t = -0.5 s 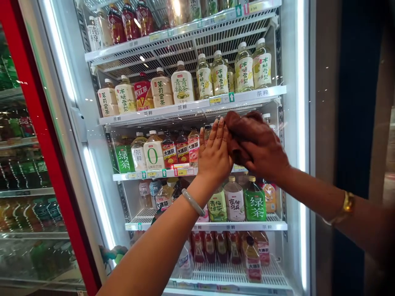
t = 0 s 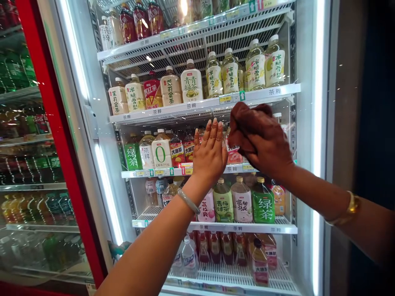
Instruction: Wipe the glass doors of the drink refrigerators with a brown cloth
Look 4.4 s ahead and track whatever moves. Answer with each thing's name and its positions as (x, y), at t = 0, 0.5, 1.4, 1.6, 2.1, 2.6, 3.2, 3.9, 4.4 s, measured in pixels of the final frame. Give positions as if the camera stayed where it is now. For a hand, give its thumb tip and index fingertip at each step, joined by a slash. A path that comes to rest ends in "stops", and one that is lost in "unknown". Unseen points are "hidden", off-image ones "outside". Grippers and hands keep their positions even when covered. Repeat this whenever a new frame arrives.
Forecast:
brown cleaning cloth: (246, 126) (230, 126) (228, 144) (212, 126) (202, 134) (198, 139) (182, 135) (156, 137) (147, 136)
left hand: (223, 146)/(223, 122) (217, 150)/(215, 127) (200, 154)/(199, 131) (197, 154)/(196, 131) (188, 153)/(186, 131) (178, 157)/(176, 136) (170, 156)/(168, 136) (158, 159)/(154, 141) (149, 161)/(146, 143)
right hand: (239, 147)/(239, 130) (228, 147)/(226, 134) (232, 160)/(227, 152) (211, 144)/(208, 135) (203, 152)/(203, 143) (201, 154)/(199, 143) (185, 151)/(185, 141) (160, 151)/(158, 145) (152, 151)/(149, 142)

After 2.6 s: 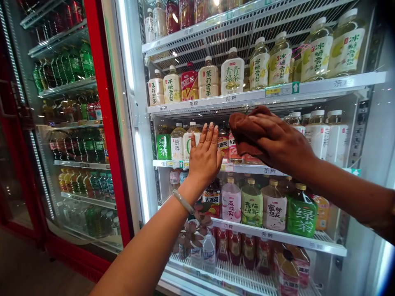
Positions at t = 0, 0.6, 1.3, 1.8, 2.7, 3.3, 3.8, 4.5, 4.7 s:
brown cleaning cloth: (245, 132) (227, 126) (197, 127) (188, 125) (172, 141) (161, 131) (163, 128) (157, 146) (170, 170)
left hand: (217, 149)/(218, 127) (208, 147)/(208, 127) (194, 149)/(193, 131) (185, 151)/(184, 133) (166, 159)/(165, 142) (161, 159)/(154, 138) (158, 142)/(156, 127) (156, 147)/(152, 127) (166, 163)/(164, 143)
right hand: (246, 148)/(245, 136) (228, 143)/(228, 133) (201, 142)/(197, 135) (192, 141)/(189, 132) (178, 154)/(173, 147) (165, 144)/(161, 139) (162, 152)/(153, 136) (171, 146)/(164, 132) (171, 147)/(165, 133)

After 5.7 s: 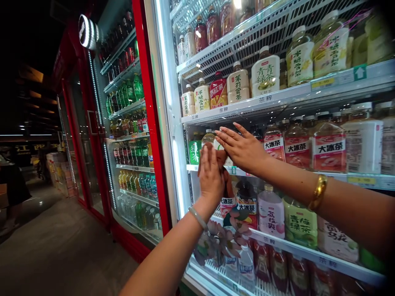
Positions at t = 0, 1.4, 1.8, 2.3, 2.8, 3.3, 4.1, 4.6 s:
brown cleaning cloth: (222, 168) (267, 154) (250, 147) (268, 142) (263, 139) (300, 146) (343, 169) outside
left hand: (218, 166)/(212, 145) (266, 155)/(264, 130) (244, 144)/(239, 120) (264, 143)/(262, 118) (258, 135)/(257, 109) (290, 143)/(294, 113) (324, 169)/(359, 145) (379, 179)/outside
right hand: (225, 149)/(211, 138) (275, 155)/(260, 139) (277, 154)/(264, 135) (283, 149)/(271, 128) (289, 146)/(280, 125) (320, 149)/(312, 123) (340, 142)/(334, 116) outside/(385, 116)

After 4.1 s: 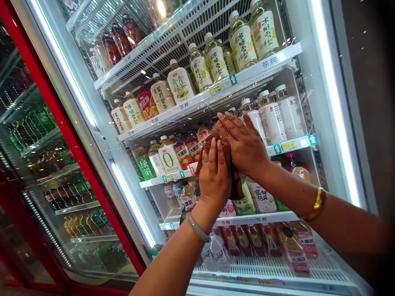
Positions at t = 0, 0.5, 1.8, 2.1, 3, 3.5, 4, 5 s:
brown cleaning cloth: (226, 160) (250, 159) (271, 132) (279, 143) (322, 133) (327, 108) (367, 94) (362, 155)
left hand: (224, 161)/(221, 142) (250, 159)/(258, 137) (265, 134)/(284, 105) (275, 141)/(306, 117) (316, 136)/(357, 101) (376, 116)/(360, 79) (379, 112)/outside (341, 200)/(310, 165)
right hand: (223, 139)/(213, 121) (251, 134)/(236, 117) (278, 123)/(265, 104) (284, 127)/(270, 111) (319, 105)/(313, 80) (382, 92)/(364, 69) (381, 125)/outside (358, 162)/(377, 137)

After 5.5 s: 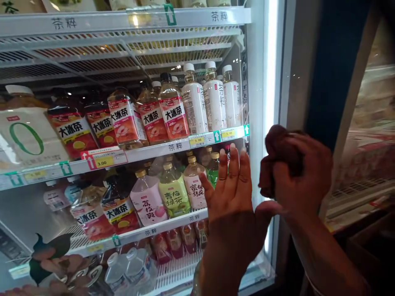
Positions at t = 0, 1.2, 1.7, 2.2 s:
brown cleaning cloth: (278, 156) (254, 162) (238, 167) (187, 186)
left hand: (277, 200)/(243, 153) (238, 219)/(207, 166) (216, 221)/(187, 168) (186, 224)/(166, 173)
right hand: (276, 161)/(279, 139) (253, 173)/(259, 149) (240, 179)/(238, 157) (198, 196)/(187, 176)

